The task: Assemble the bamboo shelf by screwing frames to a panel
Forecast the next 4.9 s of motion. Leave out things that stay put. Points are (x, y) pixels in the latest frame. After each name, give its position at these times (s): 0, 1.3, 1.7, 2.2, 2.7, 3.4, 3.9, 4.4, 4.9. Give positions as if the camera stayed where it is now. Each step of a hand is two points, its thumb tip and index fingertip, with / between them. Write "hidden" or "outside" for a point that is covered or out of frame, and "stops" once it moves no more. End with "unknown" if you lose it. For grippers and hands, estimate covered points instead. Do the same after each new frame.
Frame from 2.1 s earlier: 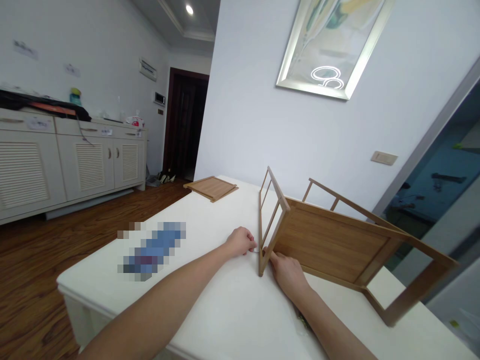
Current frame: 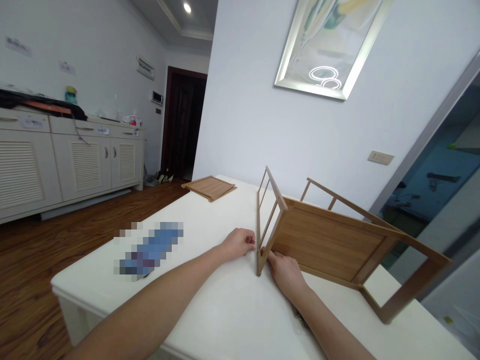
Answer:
small metal hex key: (253, 246) (252, 254) (250, 235) (252, 250) stops
left hand: (255, 247)/(254, 247) (251, 254)/(255, 257) (252, 236)/(253, 242) (253, 241)/(252, 249) stops

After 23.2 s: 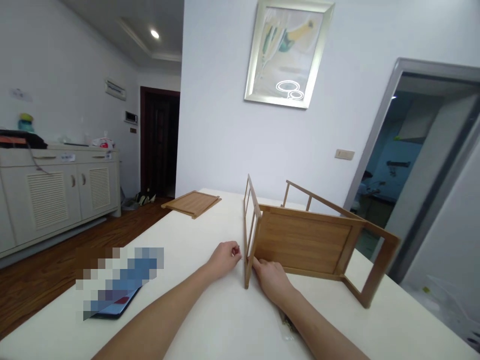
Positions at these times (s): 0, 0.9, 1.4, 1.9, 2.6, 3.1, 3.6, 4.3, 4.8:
small metal hex key: (239, 252) (241, 198) (252, 200) stops
left hand: (239, 255)/(239, 257) (247, 200)/(246, 202) (255, 200)/(255, 199) stops
right hand: (260, 267)/(251, 262) (264, 264)/(254, 258) (264, 268)/(252, 264) (271, 241)/(264, 233) (264, 211)/(256, 203) stops

